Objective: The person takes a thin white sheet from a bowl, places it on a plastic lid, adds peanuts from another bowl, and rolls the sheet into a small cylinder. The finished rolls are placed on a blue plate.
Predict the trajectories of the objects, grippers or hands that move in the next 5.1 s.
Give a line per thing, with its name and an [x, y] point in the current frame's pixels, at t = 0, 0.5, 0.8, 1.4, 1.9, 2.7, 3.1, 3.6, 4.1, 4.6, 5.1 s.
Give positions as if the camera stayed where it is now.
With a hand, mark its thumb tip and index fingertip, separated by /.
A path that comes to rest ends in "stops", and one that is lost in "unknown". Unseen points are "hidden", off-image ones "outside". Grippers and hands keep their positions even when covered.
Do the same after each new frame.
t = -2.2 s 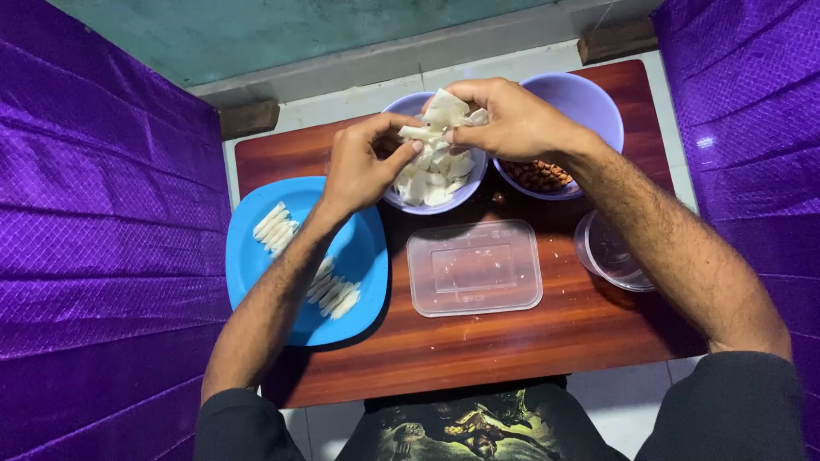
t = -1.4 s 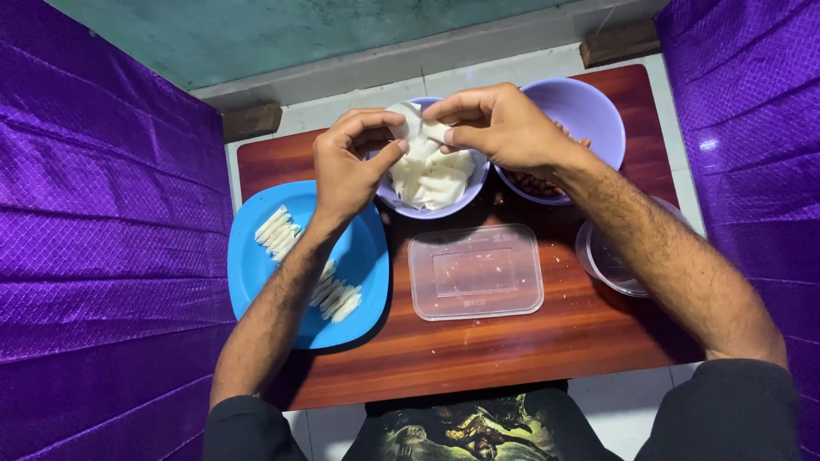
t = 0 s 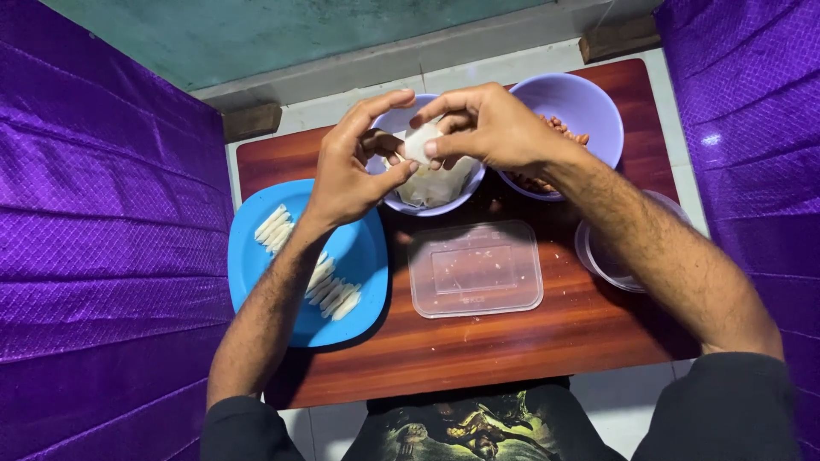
thin white wrapper sheet: [420, 142] [420, 138] [424, 144] [426, 157] [432, 158] [431, 159] [432, 161] [434, 167] [449, 174] [456, 203] [468, 246]
left hand: [413, 167]/[407, 96] [406, 165]/[411, 114] [412, 171]/[421, 140] [422, 178]/[426, 128] [424, 178]/[425, 129] [424, 166]/[412, 136] [426, 161]/[399, 121] [429, 172]/[409, 137] [430, 183]/[430, 176] [449, 230]/[446, 222] [453, 267]/[441, 239]
right hand: [433, 154]/[414, 126] [436, 128]/[428, 126] [439, 133]/[431, 116] [430, 150]/[432, 145] [455, 169]/[442, 161] [452, 166]/[441, 152] [448, 172]/[439, 111] [451, 170]/[445, 157] [467, 170]/[458, 165] [472, 210]/[472, 183] [490, 240]/[486, 215]

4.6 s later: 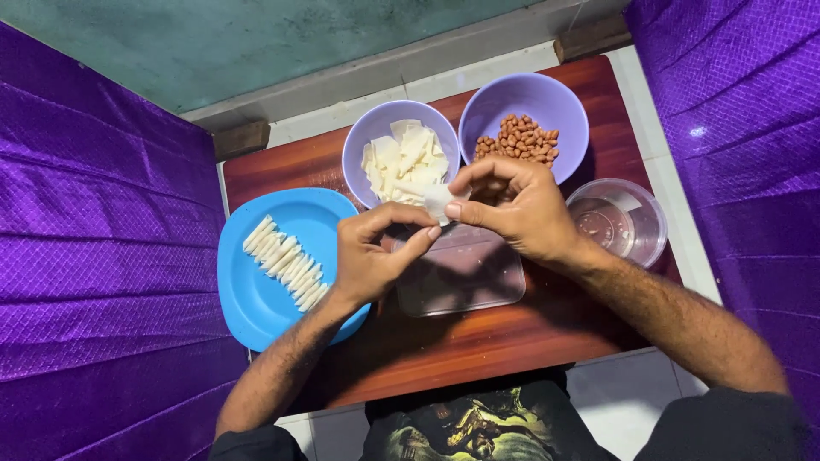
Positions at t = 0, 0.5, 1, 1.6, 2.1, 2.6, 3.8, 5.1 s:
thin white wrapper sheet: [438, 204] [452, 243] [459, 278] [465, 278] [459, 269] [467, 262] [463, 254] [462, 250]
left hand: [432, 231]/[429, 223] [439, 267]/[425, 240] [472, 309]/[447, 249] [457, 289]/[444, 247] [452, 285]/[439, 245] [455, 296]/[460, 273] [473, 299]/[471, 268] [464, 198]/[463, 193]
right hand: [454, 210]/[453, 184] [474, 238]/[469, 214] [480, 284]/[480, 254] [478, 282]/[470, 259] [465, 271]/[473, 281] [479, 252]/[471, 242] [481, 269]/[474, 251] [540, 123]/[526, 119]

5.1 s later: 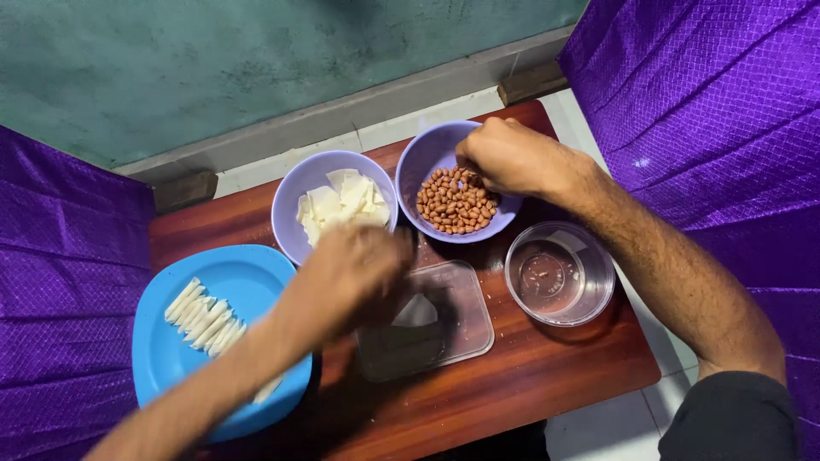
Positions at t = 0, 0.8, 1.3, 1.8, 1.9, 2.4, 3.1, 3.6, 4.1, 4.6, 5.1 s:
left hand: [408, 265]/[407, 259] [443, 174]/[444, 173] [448, 165]/[451, 152] [447, 165]/[453, 133] [446, 159]/[450, 131] [433, 138]/[435, 132] [406, 307]/[398, 304] [405, 332]/[401, 324] [401, 333]/[401, 333] stops
right hand: [484, 176]/[471, 172] [492, 181]/[491, 175] [498, 169]/[487, 164] [489, 168]/[487, 165] [480, 166]/[481, 162] [446, 182]/[449, 156] [436, 227]/[429, 222] [420, 335]/[407, 328] [427, 335]/[419, 332] stops

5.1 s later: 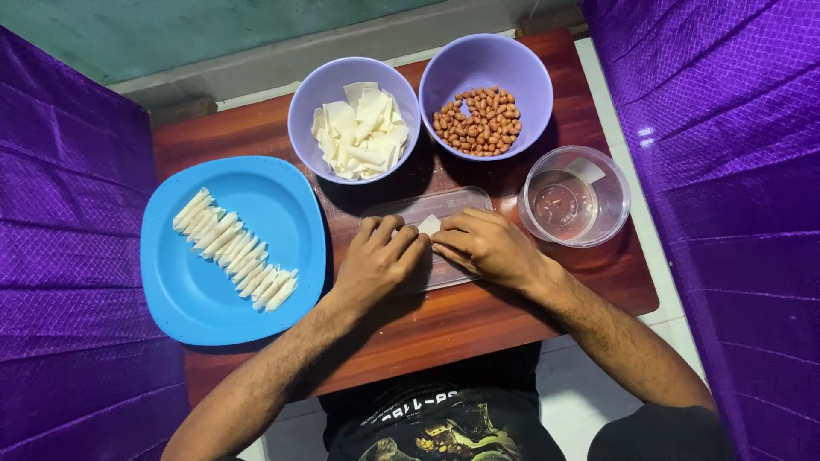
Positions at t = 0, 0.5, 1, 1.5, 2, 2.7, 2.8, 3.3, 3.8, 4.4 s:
thin white wrapper sheet: [429, 227] [430, 225] [431, 226] [432, 226] [431, 226] [435, 226] [434, 225] [434, 228] [439, 233] [443, 239]
left hand: [421, 236]/[423, 238] [426, 235]/[422, 238] [427, 238]/[427, 237] [424, 238]/[426, 235] [429, 234]/[428, 233] stops

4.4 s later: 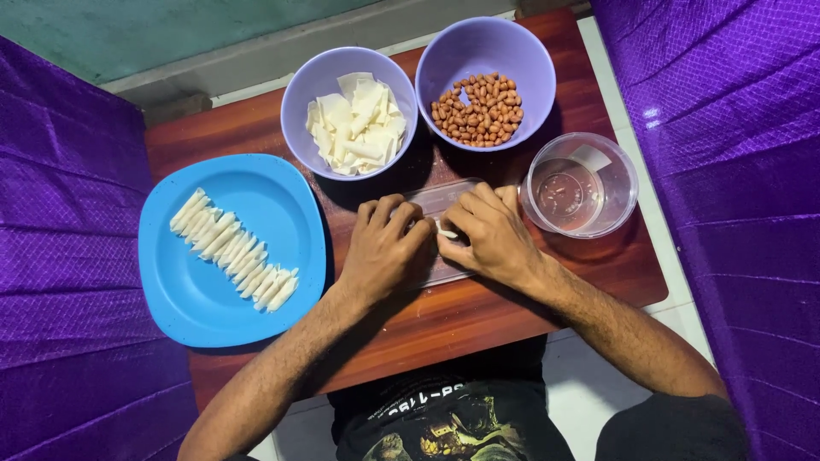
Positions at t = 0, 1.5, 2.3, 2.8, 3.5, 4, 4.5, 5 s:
thin white wrapper sheet: [443, 232] [428, 231] [425, 237] [426, 238] [425, 233] [421, 236] [421, 231] [425, 238]
left hand: [433, 227]/[426, 228] [438, 243]/[441, 236] [438, 248]/[417, 203] [440, 249]/[418, 203] [436, 247]/[415, 204] [435, 249]/[412, 204] [424, 241]/[400, 203] [426, 251]/[403, 207]
right hand: [435, 230]/[452, 227] [443, 236]/[449, 233] [432, 233]/[444, 233] [433, 233]/[443, 233] [444, 236]/[443, 230] [436, 244]/[442, 237] [434, 243]/[447, 216] [512, 260]/[559, 187]

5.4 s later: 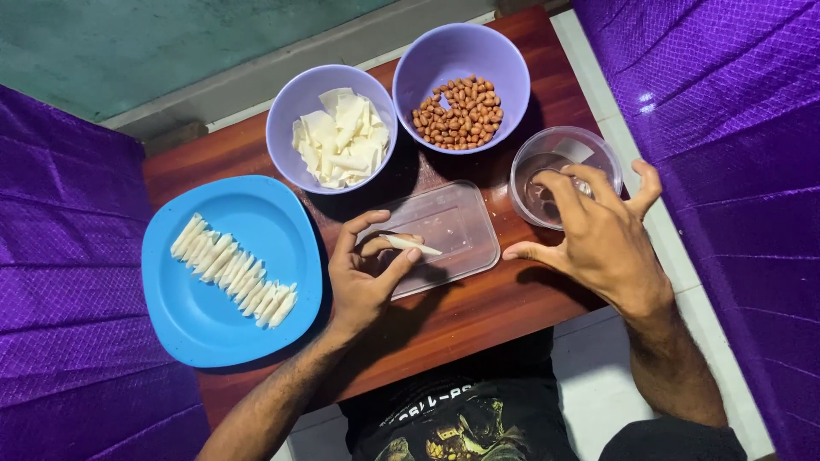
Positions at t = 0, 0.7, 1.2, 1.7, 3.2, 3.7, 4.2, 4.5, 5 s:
thin white wrapper sheet: [413, 245] [412, 252] [410, 251] [411, 252] [409, 259] stops
left hand: [412, 259]/[387, 217] [421, 266]/[385, 237] [422, 267]/[381, 252] [424, 267]/[384, 259] [427, 270]/[386, 245] [422, 268]/[384, 238] [423, 271]/[387, 237] stops
right hand: [507, 255]/[542, 178] [444, 275]/[432, 262] [442, 266]/[427, 256] [432, 253]/[426, 248] [419, 261]/[427, 257] [426, 269]/[423, 266] [422, 260]/[431, 257] [424, 262]/[427, 259] [424, 260]/[420, 252]

